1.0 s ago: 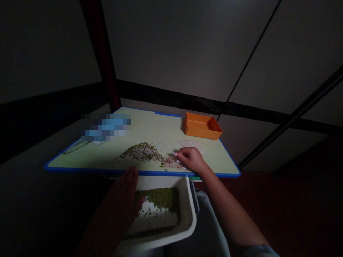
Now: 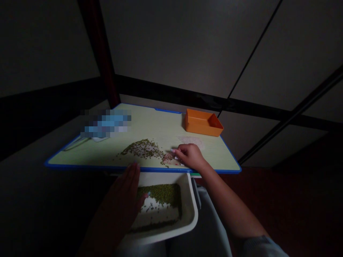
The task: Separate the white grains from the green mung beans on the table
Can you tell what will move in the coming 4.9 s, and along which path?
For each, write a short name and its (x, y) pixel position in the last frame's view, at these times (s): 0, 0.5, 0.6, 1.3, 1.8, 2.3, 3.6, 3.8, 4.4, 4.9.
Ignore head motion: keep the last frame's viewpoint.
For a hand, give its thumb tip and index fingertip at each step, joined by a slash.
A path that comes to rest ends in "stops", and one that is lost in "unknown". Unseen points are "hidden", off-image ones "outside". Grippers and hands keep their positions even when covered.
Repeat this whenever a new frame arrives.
translucent pink plastic scraper: (170, 158) (173, 156) (173, 156) (173, 156) (172, 156) (171, 155) (167, 155) (166, 156) stops
right hand: (173, 151)/(179, 158) (177, 148)/(182, 156) (176, 149)/(181, 156) (176, 148)/(180, 155) (175, 148)/(179, 155) (174, 148)/(178, 155) (170, 149)/(175, 155) (170, 149)/(175, 154) (165, 148)/(171, 151) (168, 149)/(174, 152)

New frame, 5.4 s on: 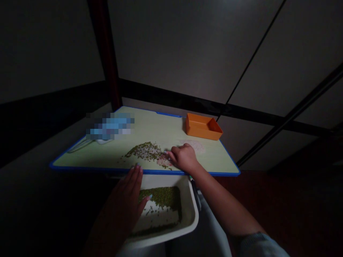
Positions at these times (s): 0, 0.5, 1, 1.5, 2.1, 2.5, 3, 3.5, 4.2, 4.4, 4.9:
translucent pink plastic scraper: (164, 161) (164, 163) (164, 163) (187, 158) (183, 154) (172, 156) (175, 156) (177, 154) (178, 154) (182, 157) (184, 157)
right hand: (167, 153)/(173, 154) (167, 155)/(173, 157) (166, 156)/(172, 157) (190, 150)/(192, 157) (187, 148)/(190, 154) (176, 149)/(179, 154) (178, 149)/(182, 156) (181, 146)/(185, 155) (183, 147)/(186, 155) (185, 150)/(188, 158) (188, 150)/(190, 158)

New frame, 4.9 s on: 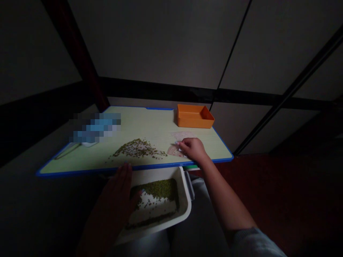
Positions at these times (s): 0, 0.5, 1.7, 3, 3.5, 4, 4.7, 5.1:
translucent pink plastic scraper: (175, 150) (173, 150) (176, 155) (170, 156) (170, 156) (167, 155) (173, 150) (171, 153)
right hand: (178, 143)/(182, 149) (175, 142)/(179, 148) (176, 146)/(183, 153) (171, 157)/(183, 161) (172, 153)/(183, 158) (170, 151)/(180, 155) (175, 145)/(180, 150) (172, 146)/(178, 150)

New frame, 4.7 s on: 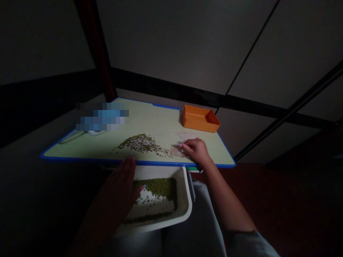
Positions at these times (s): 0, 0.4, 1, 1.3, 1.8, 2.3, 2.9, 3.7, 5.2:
translucent pink plastic scraper: (177, 150) (175, 152) (175, 153) (175, 154) (176, 156) (176, 154) (175, 155) (171, 155) (169, 164)
right hand: (180, 145)/(184, 151) (177, 146)/(181, 150) (176, 147)/(180, 152) (176, 148)/(180, 151) (177, 149)/(181, 152) (177, 146)/(181, 150) (176, 147)/(180, 152) (172, 148)/(177, 152) (169, 169)/(169, 166)

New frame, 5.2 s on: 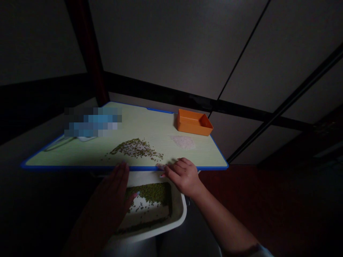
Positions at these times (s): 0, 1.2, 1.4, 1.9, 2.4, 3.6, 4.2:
translucent pink plastic scraper: (163, 168) (168, 162) (168, 159) (167, 165) (168, 159) (169, 151) (178, 151)
right hand: (164, 173)/(164, 170) (166, 166)/(167, 163) (168, 163)/(169, 162) (167, 168)/(168, 165) (167, 164)/(168, 161) (171, 150)/(174, 152) (177, 150)/(181, 153)

